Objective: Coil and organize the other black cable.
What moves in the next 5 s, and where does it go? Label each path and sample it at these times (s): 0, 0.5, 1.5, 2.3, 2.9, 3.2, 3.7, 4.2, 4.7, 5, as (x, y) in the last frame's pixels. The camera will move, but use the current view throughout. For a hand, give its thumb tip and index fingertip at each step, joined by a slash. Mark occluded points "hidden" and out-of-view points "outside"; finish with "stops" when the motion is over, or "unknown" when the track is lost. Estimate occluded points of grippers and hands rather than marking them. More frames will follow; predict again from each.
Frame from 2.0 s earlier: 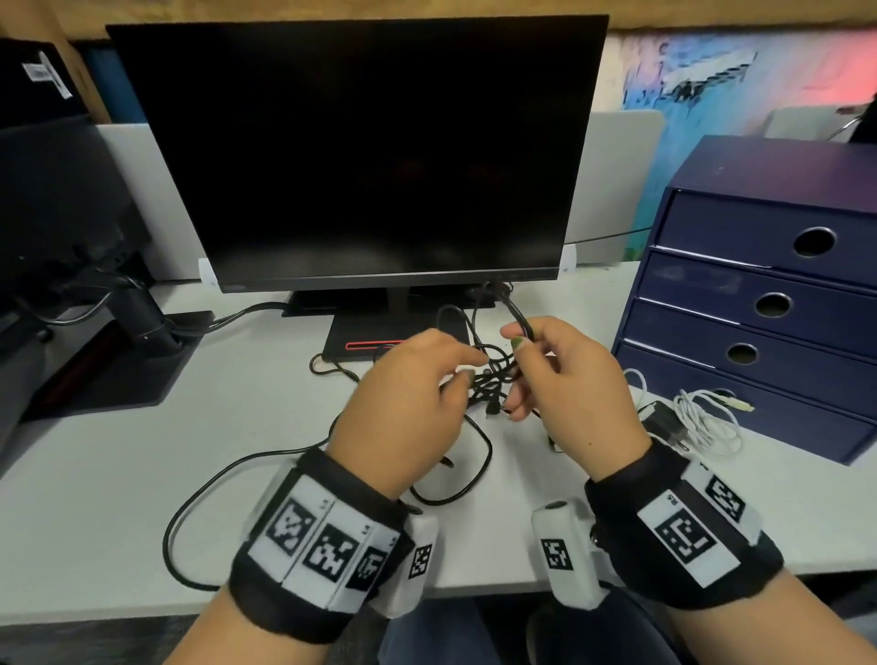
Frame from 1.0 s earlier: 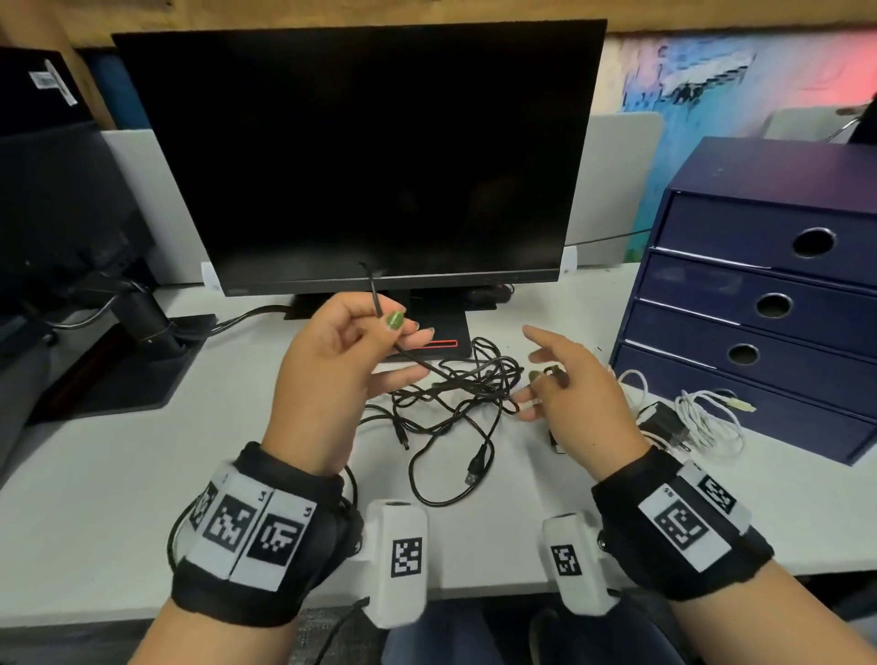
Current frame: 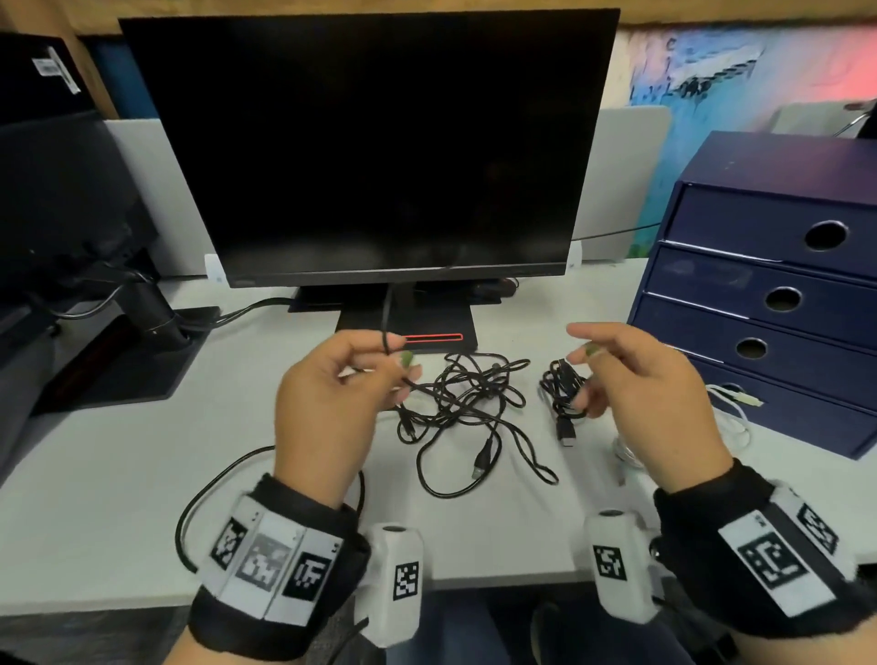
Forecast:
black USB cable: (445, 398) (511, 396) (448, 395) (457, 413) (463, 383) (438, 390) (464, 401) (477, 385) (421, 372) (472, 393)
left hand: (399, 356)/(400, 343) (494, 383)/(490, 400) (456, 420)/(473, 335) (406, 418)/(472, 390) (459, 366)/(494, 371) (429, 356)/(457, 342) (453, 381)/(470, 380) (479, 383)/(492, 396) (397, 335)/(423, 324) (453, 380)/(459, 381)
right hand: (596, 349)/(565, 330) (522, 351)/(491, 373) (462, 397)/(442, 414) (461, 405)/(467, 408) (479, 341)/(452, 290) (448, 413)/(439, 417) (468, 394)/(459, 407) (493, 339)/(487, 327) (465, 455)/(430, 425) (531, 404)/(476, 363)

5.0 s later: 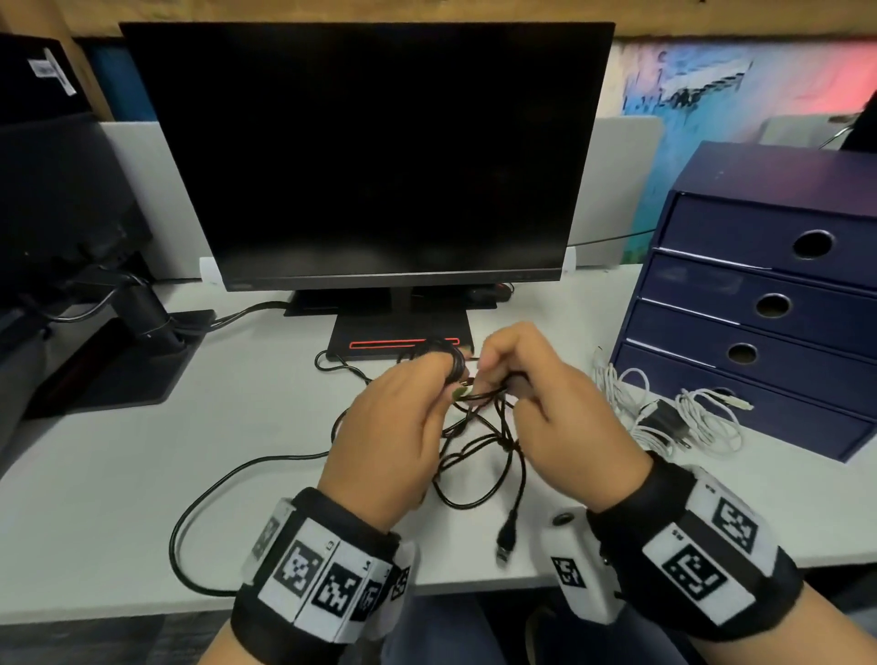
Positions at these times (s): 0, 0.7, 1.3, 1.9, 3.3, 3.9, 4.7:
black USB cable: (473, 398) (470, 387) (473, 390) (470, 381) (453, 378) (464, 385) (457, 384)
left hand: (454, 384)/(460, 386) (391, 350)/(395, 374) (449, 377)/(462, 392) (448, 378)/(460, 396) (413, 364)/(412, 384) (401, 358)/(417, 383) (445, 376)/(457, 391)
right hand: (531, 408)/(477, 367) (553, 356)/(529, 356) (520, 383)/(492, 366) (501, 392)/(481, 350) (499, 413)/(477, 392) (555, 366)/(521, 359) (453, 421)/(467, 416)

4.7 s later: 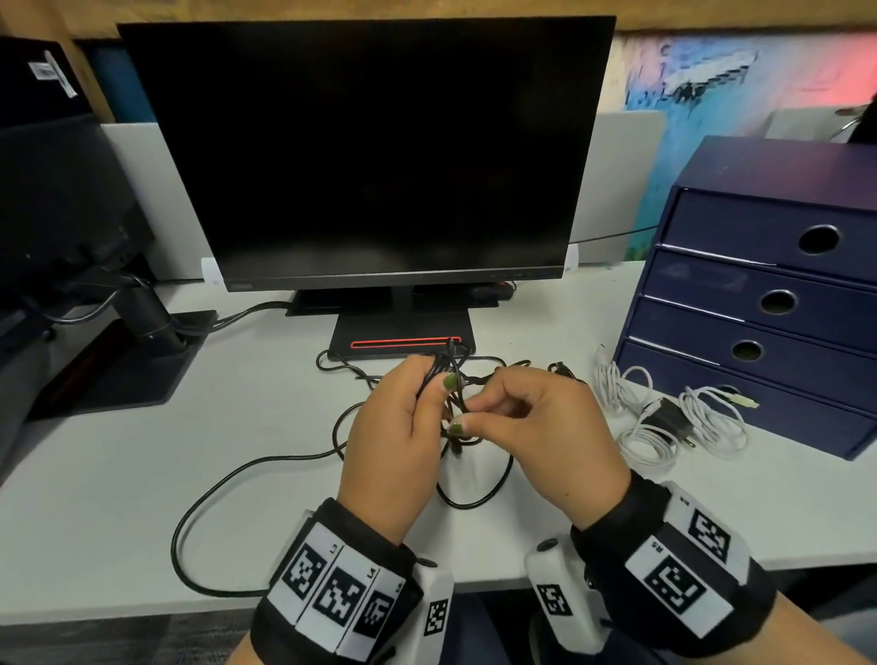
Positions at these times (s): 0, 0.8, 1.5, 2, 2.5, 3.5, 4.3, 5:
black USB cable: (455, 384) (467, 382) (454, 374) (436, 379) (441, 370) (470, 368) (412, 366) (444, 384)
left hand: (443, 376)/(456, 391) (428, 373)/(439, 396) (360, 342)/(386, 362) (329, 328)/(357, 349) (391, 346)/(412, 364) (447, 375)/(464, 401) (333, 347)/(362, 360) (400, 357)/(419, 365)
right hand: (451, 421)/(466, 417) (551, 350)/(524, 321) (542, 362)/(521, 367) (532, 378)/(527, 363) (469, 400)/(479, 416) (480, 365)/(474, 370) (510, 366)/(489, 386) (464, 394)/(467, 415)

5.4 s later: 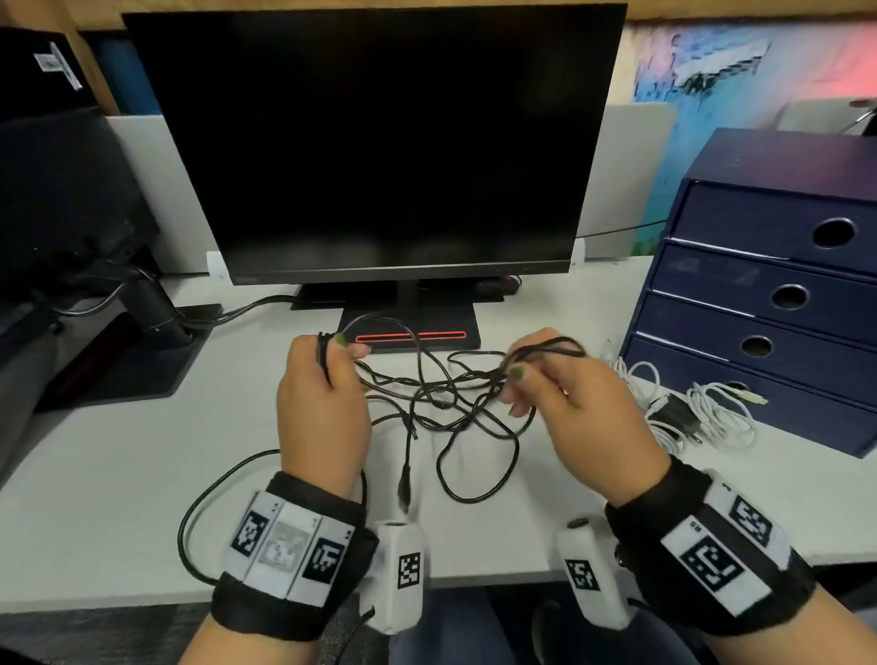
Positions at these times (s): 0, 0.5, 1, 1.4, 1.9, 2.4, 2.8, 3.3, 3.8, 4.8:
black USB cable: (422, 377) (420, 375) (453, 383) (437, 380) (450, 380) (469, 370) (490, 376) (482, 377) (458, 371) (492, 377)
left hand: (332, 339)/(352, 347) (375, 337)/(394, 347) (399, 348)/(417, 362) (356, 337)/(379, 346) (393, 336)/(422, 356) (392, 345)/(402, 377) (440, 377)/(455, 406) (449, 385)/(465, 416) (385, 348)/(384, 365) (476, 386)/(495, 392)
right hand: (513, 365)/(499, 383) (554, 383)/(511, 339) (502, 373)/(484, 364) (571, 370)/(541, 352) (473, 400)/(467, 404) (525, 365)/(514, 366) (519, 372)/(513, 379) (499, 373)/(493, 377) (529, 365)/(524, 369) (497, 391)/(482, 345)

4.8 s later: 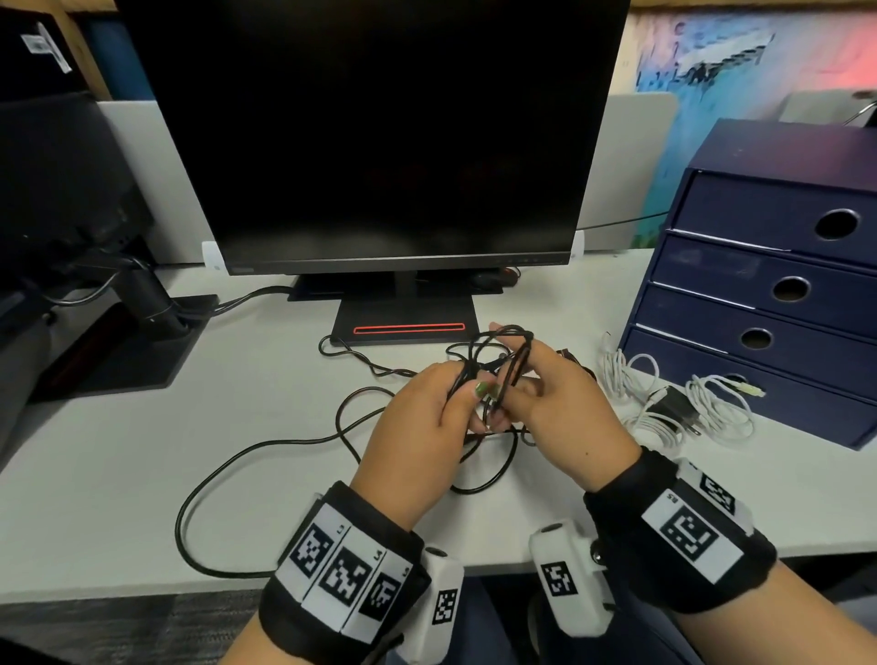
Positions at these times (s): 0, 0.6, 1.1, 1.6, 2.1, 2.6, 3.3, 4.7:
black USB cable: (493, 367) (514, 373) (515, 382) (501, 395) (452, 382) (343, 291) (454, 338) (415, 324)
left hand: (477, 377)/(496, 383) (502, 391)/(529, 396) (503, 398)/(514, 417) (494, 405)/(488, 428) (432, 363)/(450, 385) (331, 310)/(362, 330) (430, 347)/(447, 361) (379, 307)/(413, 309)
right hand: (498, 382)/(483, 335) (504, 389)/(485, 355) (511, 402)/(490, 355) (506, 404)/(498, 412) (508, 385)/(492, 388) (599, 364)/(574, 353) (476, 360)/(471, 369) (464, 413)/(446, 437)

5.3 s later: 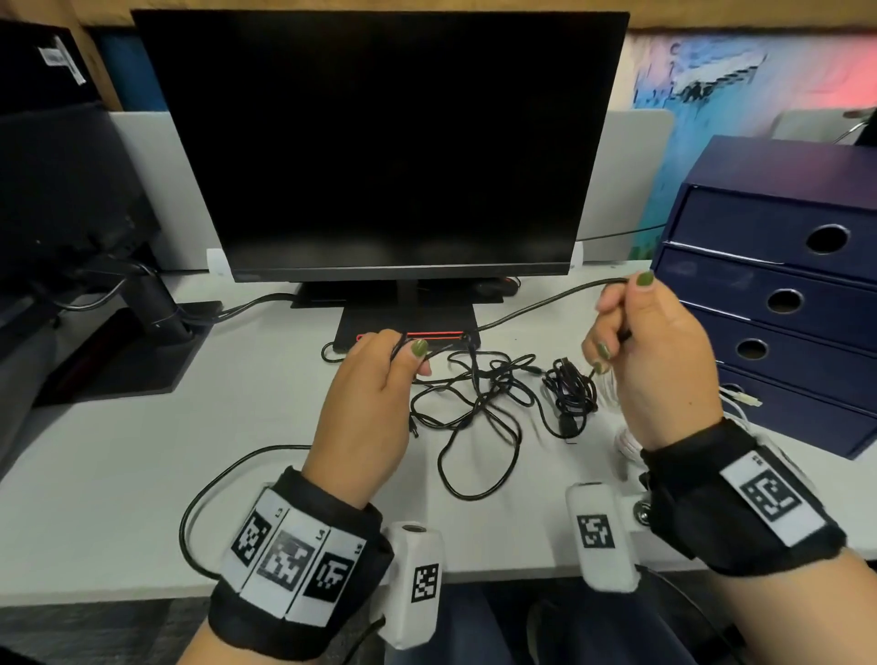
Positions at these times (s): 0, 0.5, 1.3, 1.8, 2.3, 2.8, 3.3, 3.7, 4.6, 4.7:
black USB cable: (473, 329) (499, 378) (474, 361) (422, 325) (420, 314) (424, 350) (414, 322) (480, 364) (451, 363) (461, 360)
left hand: (408, 337)/(423, 370) (459, 374)/(457, 405) (456, 362)/(448, 386) (388, 339)/(377, 358) (269, 313)/(260, 321) (314, 325)/(311, 343) (334, 315)/(334, 347) (450, 346)/(463, 382) (434, 355)/(440, 365) (446, 354)/(456, 365)
right hand: (640, 276)/(599, 310) (584, 304)/(554, 308) (484, 351)/(471, 373) (509, 361)/(484, 373) (629, 317)/(601, 329) (594, 319)/(597, 289) (489, 395)/(522, 312) (484, 396)/(475, 336) (479, 392)/(456, 417) (498, 361)/(468, 380)

